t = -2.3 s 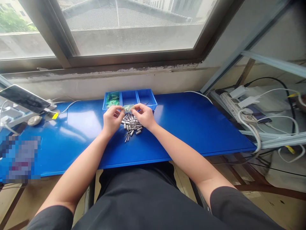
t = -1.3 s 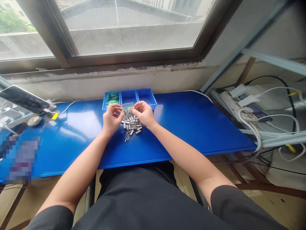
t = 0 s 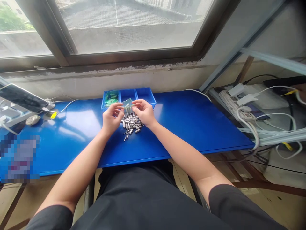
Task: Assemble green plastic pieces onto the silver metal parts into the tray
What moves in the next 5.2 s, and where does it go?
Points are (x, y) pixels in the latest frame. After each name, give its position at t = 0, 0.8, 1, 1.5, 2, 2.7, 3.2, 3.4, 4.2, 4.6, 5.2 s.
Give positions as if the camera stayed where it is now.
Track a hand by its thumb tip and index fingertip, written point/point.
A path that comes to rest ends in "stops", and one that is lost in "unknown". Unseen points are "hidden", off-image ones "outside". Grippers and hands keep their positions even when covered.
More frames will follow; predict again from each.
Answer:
small green plastic board: (128, 106) (127, 109) (127, 109) (126, 101) (127, 104) (126, 107) (125, 107) (125, 109) (125, 104) (125, 107) (121, 102)
left hand: (123, 111)/(123, 106) (124, 111)/(124, 110) (124, 110)/(124, 109) (123, 109)/(124, 108) (123, 110)/(122, 107) (123, 109)/(121, 103) (121, 109)/(122, 107) (121, 109)/(122, 108) (123, 110)/(120, 101) (123, 110)/(121, 102) (116, 105)/(116, 103)
right hand: (131, 108)/(132, 104) (129, 108)/(129, 107) (129, 107)/(130, 107) (130, 107)/(131, 108) (129, 107)/(131, 105) (129, 107)/(130, 109) (128, 107)/(130, 108) (128, 108)/(129, 109) (128, 108)/(133, 105) (129, 108)/(130, 108) (129, 112)/(127, 110)

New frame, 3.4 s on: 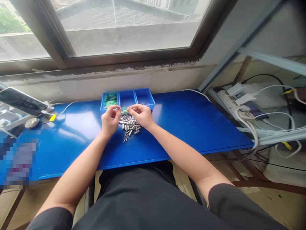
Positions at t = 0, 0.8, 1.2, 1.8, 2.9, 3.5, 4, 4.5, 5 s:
small green plastic board: (124, 111) (124, 105) (124, 109) (120, 103) (114, 101) (112, 101) (111, 102) stops
small silver metal part: hidden hidden hidden hidden hidden hidden (126, 117) (131, 111) (127, 112)
left hand: (120, 110)/(121, 109) (122, 111)/(119, 102) (122, 112)/(120, 103) (115, 107)/(115, 104) (117, 112)/(115, 104) (121, 112)/(123, 106) (118, 111)/(116, 104) (131, 119)/(130, 114) (128, 115)/(127, 113)
right hand: (127, 109)/(128, 110) (127, 110)/(132, 106) (128, 109)/(129, 109) (128, 114)/(126, 111) (130, 119)/(123, 120) (131, 119)/(124, 119) (131, 119)/(124, 118) (130, 111)/(133, 107) (126, 114)/(128, 112)

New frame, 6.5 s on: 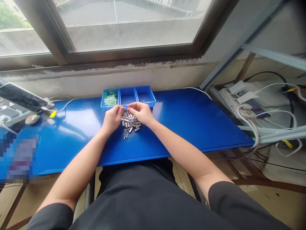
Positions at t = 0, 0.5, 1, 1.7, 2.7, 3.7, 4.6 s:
left hand: (123, 108)/(124, 112) (124, 109)/(125, 108) (124, 109)/(124, 109) (124, 108)/(124, 106) (127, 113)/(127, 110) (126, 109)/(125, 109) (125, 110)/(124, 109)

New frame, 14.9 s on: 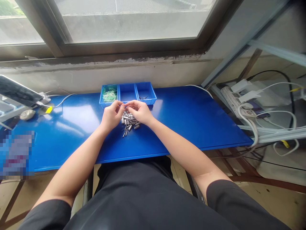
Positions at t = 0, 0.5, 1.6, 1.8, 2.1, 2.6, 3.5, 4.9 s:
left hand: (124, 106)/(124, 108) (124, 106)/(124, 108) (124, 107)/(124, 108) (124, 107)/(124, 109) (125, 108)/(124, 109) (125, 108)/(125, 109) (125, 108)/(125, 109) (129, 112)/(127, 108)

